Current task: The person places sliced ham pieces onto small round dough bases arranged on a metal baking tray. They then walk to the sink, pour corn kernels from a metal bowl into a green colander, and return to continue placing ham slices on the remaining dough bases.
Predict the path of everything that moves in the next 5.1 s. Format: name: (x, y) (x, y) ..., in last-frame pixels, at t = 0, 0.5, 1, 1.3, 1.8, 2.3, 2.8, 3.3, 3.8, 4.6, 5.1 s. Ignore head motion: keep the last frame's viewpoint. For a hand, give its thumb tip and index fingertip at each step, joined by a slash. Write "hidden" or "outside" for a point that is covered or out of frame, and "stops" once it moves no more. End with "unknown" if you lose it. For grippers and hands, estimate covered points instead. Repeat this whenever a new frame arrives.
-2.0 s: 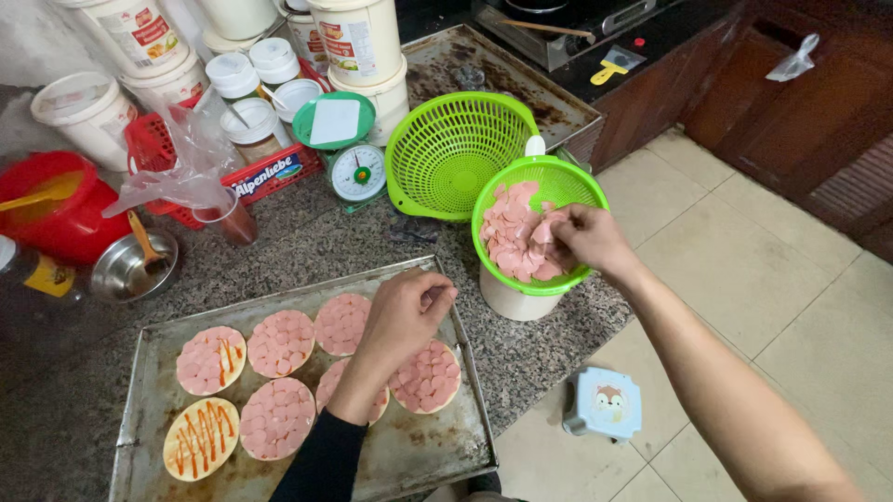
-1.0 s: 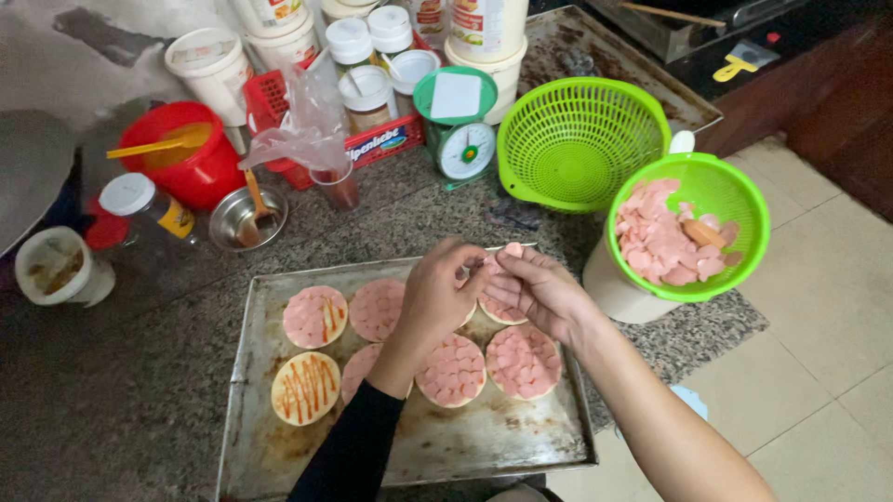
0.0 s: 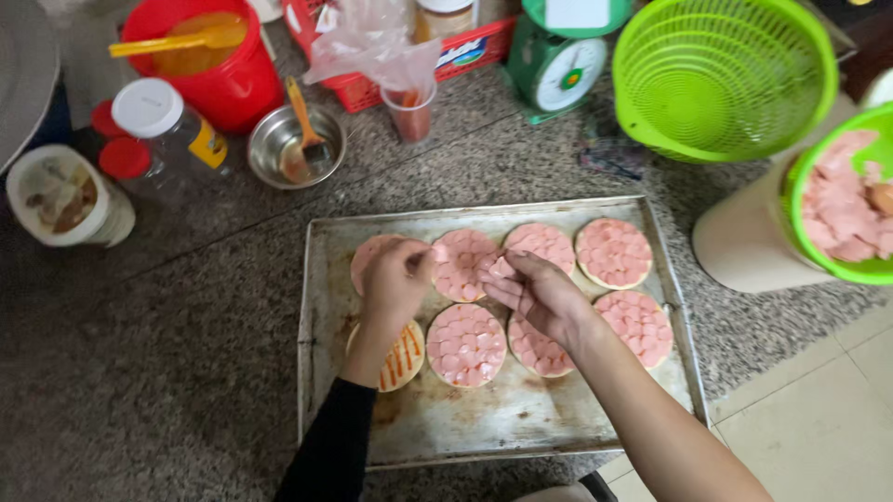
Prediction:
handful of pink ham slices: (500, 266) (486, 267) (485, 271) (477, 269) (460, 269) (471, 269) (469, 274) (454, 274) (455, 270) (451, 276) (447, 281)
left hand: (435, 253)/(429, 250) (420, 264)/(418, 268) (420, 263)/(412, 266) (420, 260)/(410, 263) (440, 268)/(435, 263) (400, 266)/(397, 268) (414, 274)/(404, 275) (435, 273)/(429, 271) (385, 278)/(380, 281) (404, 278)/(395, 278) (415, 275)/(413, 275)
right hand: (513, 254)/(502, 256) (490, 265)/(482, 263) (489, 265)/(484, 264) (483, 263)/(478, 262) (467, 262)/(461, 260) (474, 266)/(473, 264) (471, 272)/(466, 269) (457, 264)/(452, 265) (469, 263)/(459, 263) (465, 267)/(450, 268) (453, 273)/(440, 274)

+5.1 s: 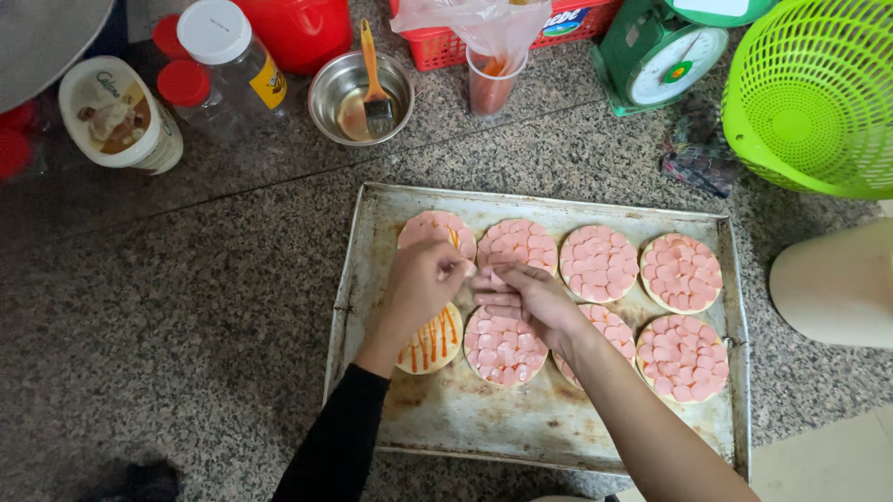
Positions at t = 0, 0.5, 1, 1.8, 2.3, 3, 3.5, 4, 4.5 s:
left hand: (465, 266)/(462, 265) (455, 235)/(454, 230) (449, 234)/(441, 231) (472, 259)/(470, 252) (456, 248)/(450, 253) (451, 246)/(439, 253) (426, 252)/(424, 249) (443, 255)/(437, 253) (410, 219)/(399, 226)
right hand: (503, 269)/(486, 266) (513, 271)/(503, 263) (518, 261)/(505, 259) (504, 258)/(496, 257) (510, 261)/(502, 257) (510, 263)/(499, 258) (499, 271)/(486, 268) (507, 268)/(492, 268) (559, 265)/(547, 259)

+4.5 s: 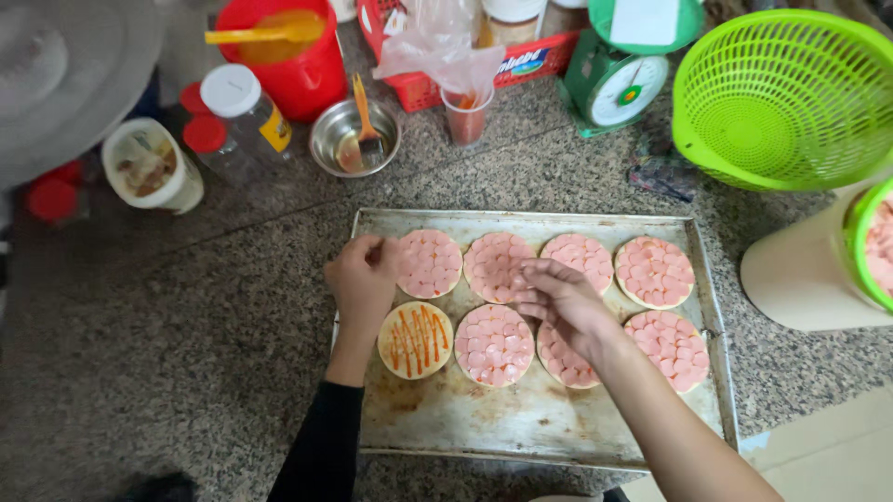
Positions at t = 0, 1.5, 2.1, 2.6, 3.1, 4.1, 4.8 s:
handful of pink ham slices: hidden outside outside (872, 256) (624, 304) (475, 328) (465, 331)
left hand: (392, 239)/(384, 246) (846, 301)/(821, 282) (883, 300)/(855, 291) outside (627, 304)/(612, 298) (417, 319)/(410, 318) (412, 309)/(399, 309)
right hand: (531, 274)/(521, 269) outside outside outside/(863, 244) (632, 303)/(611, 299) (482, 327)/(476, 317) (470, 317)/(462, 318)

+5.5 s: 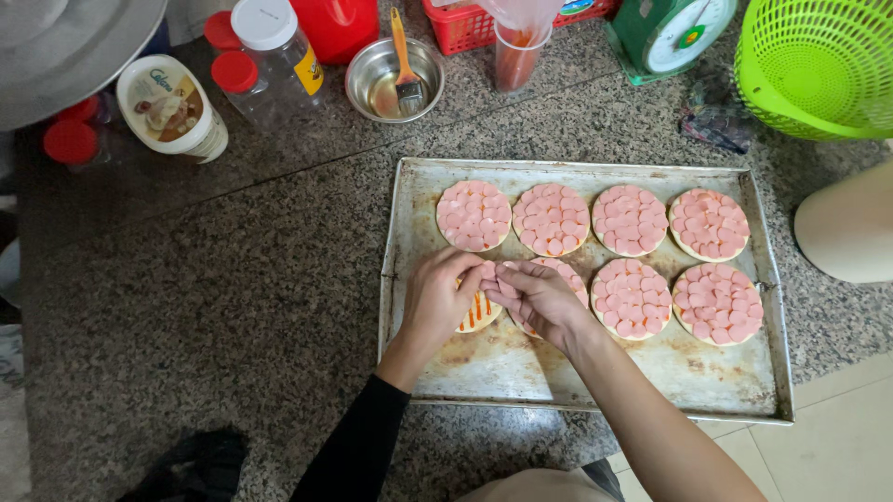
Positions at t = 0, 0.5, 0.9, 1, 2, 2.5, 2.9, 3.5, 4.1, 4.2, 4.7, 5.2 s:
handful of pink ham slices: (493, 276) (524, 275) (527, 278) (526, 279) (518, 280) (518, 288) (513, 295) (510, 296) (513, 306) (513, 304) (506, 304) (517, 302)
left hand: (480, 269)/(478, 265) (459, 268)/(452, 273) (471, 276)/(463, 271) (471, 277)/(463, 270) (461, 278)/(458, 280) (473, 289)/(465, 290) (471, 290)/(461, 287) (452, 283)/(446, 288) (469, 303)/(461, 304) (469, 303)/(460, 303) (473, 295)/(464, 297) (473, 322)/(469, 318)
right hand: (504, 268)/(495, 267) (538, 262)/(522, 266) (537, 265)/(524, 270) (536, 266)/(524, 269) (527, 272)/(511, 269) (518, 284)/(515, 282) (519, 281)/(506, 287) (513, 293)/(504, 282) (516, 294)/(510, 297) (518, 295)/(508, 295) (519, 296)/(504, 285) (524, 298)/(516, 287)

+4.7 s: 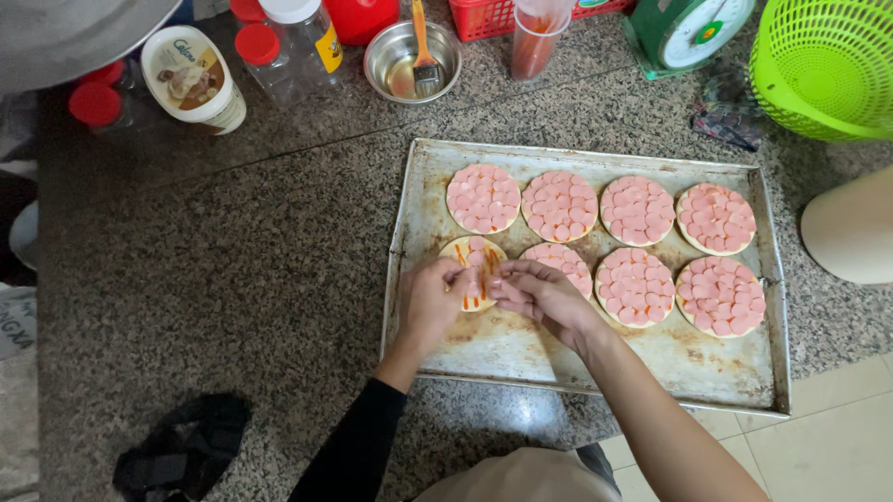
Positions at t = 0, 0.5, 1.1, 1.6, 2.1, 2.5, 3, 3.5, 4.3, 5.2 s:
handful of pink ham slices: (502, 284) (513, 284) (509, 280) (509, 267) (513, 262) (508, 260) (482, 260) (491, 263) (480, 265) (485, 268)
left hand: (470, 273)/(461, 275) (469, 300)/(465, 297) (477, 287)/(466, 295) (436, 238)/(431, 242) (456, 237)/(449, 238) (457, 237)/(446, 232) (458, 240)/(446, 245) (442, 247)/(433, 254) (468, 257)/(463, 255) (434, 257)/(426, 258)
right hand: (515, 276)/(501, 267) (520, 280)/(512, 270) (518, 274)/(505, 267) (511, 259)/(503, 250) (517, 255)/(511, 255) (515, 249)/(506, 249) (490, 259)/(480, 249) (497, 258)/(491, 256) (491, 257)/(480, 256) (491, 263)/(483, 261)

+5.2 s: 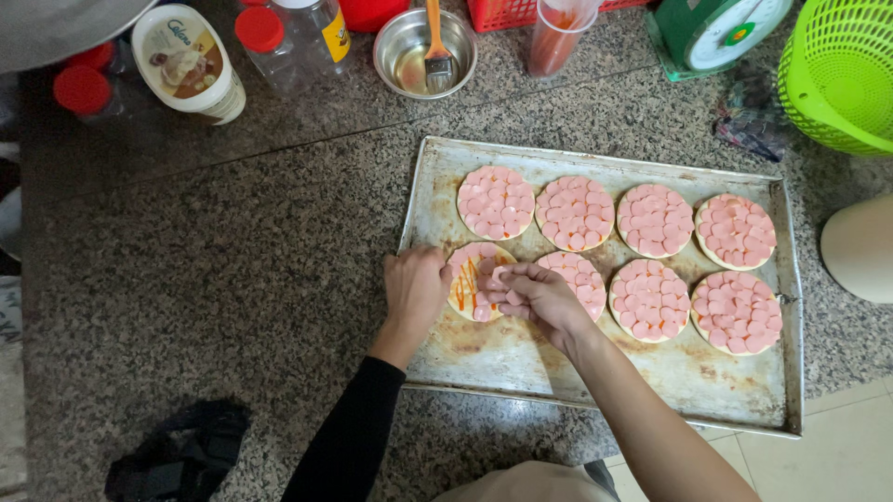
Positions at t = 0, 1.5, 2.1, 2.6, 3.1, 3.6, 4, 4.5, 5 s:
left hand: (449, 267)/(440, 268) (448, 278)/(438, 286) (451, 276)/(445, 281) (458, 292)/(449, 297) (478, 288)/(467, 292) (492, 275)/(487, 276) (478, 272)/(475, 270) (456, 282)/(450, 289) (465, 298)/(457, 299)
right hand: (507, 276)/(498, 272) (503, 278)/(494, 272) (510, 278)/(502, 271) (519, 267)/(506, 270) (528, 259)/(495, 263) (510, 258)/(496, 263) (496, 274)/(488, 273) (518, 274)/(508, 266) (515, 280)/(512, 271)

